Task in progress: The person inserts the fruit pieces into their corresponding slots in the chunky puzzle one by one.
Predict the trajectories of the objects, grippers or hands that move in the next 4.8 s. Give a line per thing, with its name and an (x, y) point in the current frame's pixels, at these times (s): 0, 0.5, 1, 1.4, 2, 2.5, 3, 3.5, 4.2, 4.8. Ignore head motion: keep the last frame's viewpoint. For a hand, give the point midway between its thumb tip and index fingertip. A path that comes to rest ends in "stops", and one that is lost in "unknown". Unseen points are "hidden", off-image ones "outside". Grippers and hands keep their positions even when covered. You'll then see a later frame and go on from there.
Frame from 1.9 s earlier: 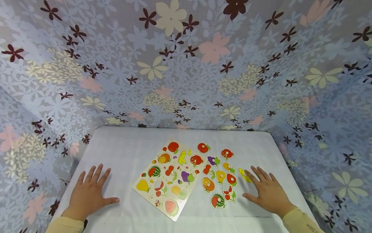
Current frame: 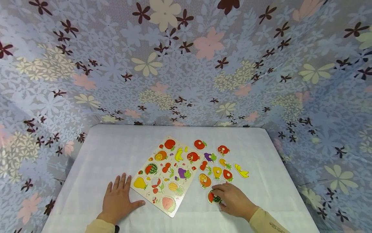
watermelon puzzle piece: (214, 197) (214, 197) (213, 194) (206, 186) (192, 177) (178, 173) (169, 169) (160, 167) (151, 169) (150, 169)
right hand: (219, 198) (219, 199) (218, 196) (212, 188) (197, 179) (184, 173) (175, 170) (166, 168) (158, 168) (156, 169)

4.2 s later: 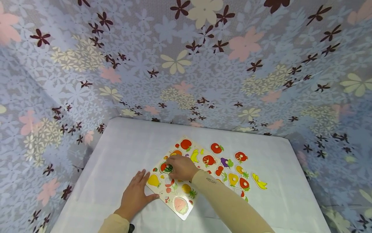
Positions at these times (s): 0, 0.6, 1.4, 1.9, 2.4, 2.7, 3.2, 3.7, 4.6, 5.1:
right hand: (173, 168) (171, 168) (171, 168) (171, 168) (172, 168) (172, 168) (172, 168) (172, 167) (223, 174) (226, 177)

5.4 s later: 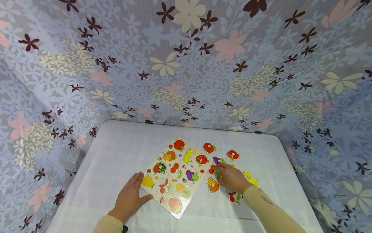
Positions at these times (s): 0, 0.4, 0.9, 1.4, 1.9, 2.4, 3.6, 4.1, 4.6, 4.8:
red cherry puzzle piece: (214, 171) (214, 171) (214, 171) (214, 171) (214, 170) (215, 170) (189, 165) (180, 168) (176, 169) (176, 170)
right hand: (219, 176) (218, 174) (219, 175) (219, 175) (219, 174) (219, 173) (194, 168) (185, 171) (182, 171) (182, 172)

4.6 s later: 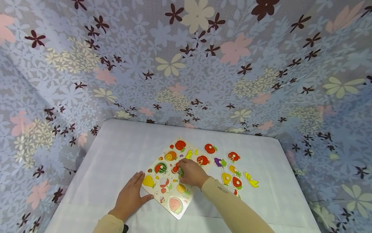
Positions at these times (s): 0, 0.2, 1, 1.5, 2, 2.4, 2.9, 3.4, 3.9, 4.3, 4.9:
right hand: (184, 171) (183, 172) (182, 173) (188, 170) (213, 174) (220, 184) (219, 187) (218, 189) stops

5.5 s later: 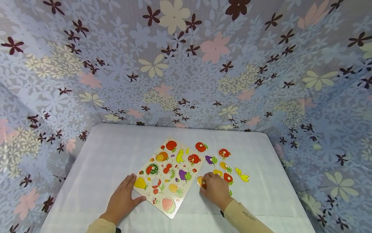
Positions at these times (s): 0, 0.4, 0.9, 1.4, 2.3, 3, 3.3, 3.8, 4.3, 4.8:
orange fruit puzzle piece: (203, 183) (202, 180) (198, 171) (183, 164) (164, 157) (162, 157) stops
right hand: (207, 183) (206, 181) (203, 173) (188, 166) (170, 159) (166, 157) stops

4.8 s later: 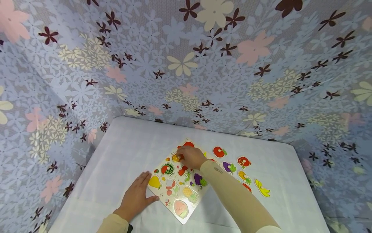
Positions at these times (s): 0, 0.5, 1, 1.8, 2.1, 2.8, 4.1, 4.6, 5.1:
yellow pear puzzle piece: hidden hidden (235, 185) (235, 185) (236, 184) (236, 186) (236, 184) (220, 178) (191, 178)
right hand: (183, 158) (198, 159) (218, 167) (233, 179) (236, 182) (239, 187) (237, 186) (224, 181) (196, 181)

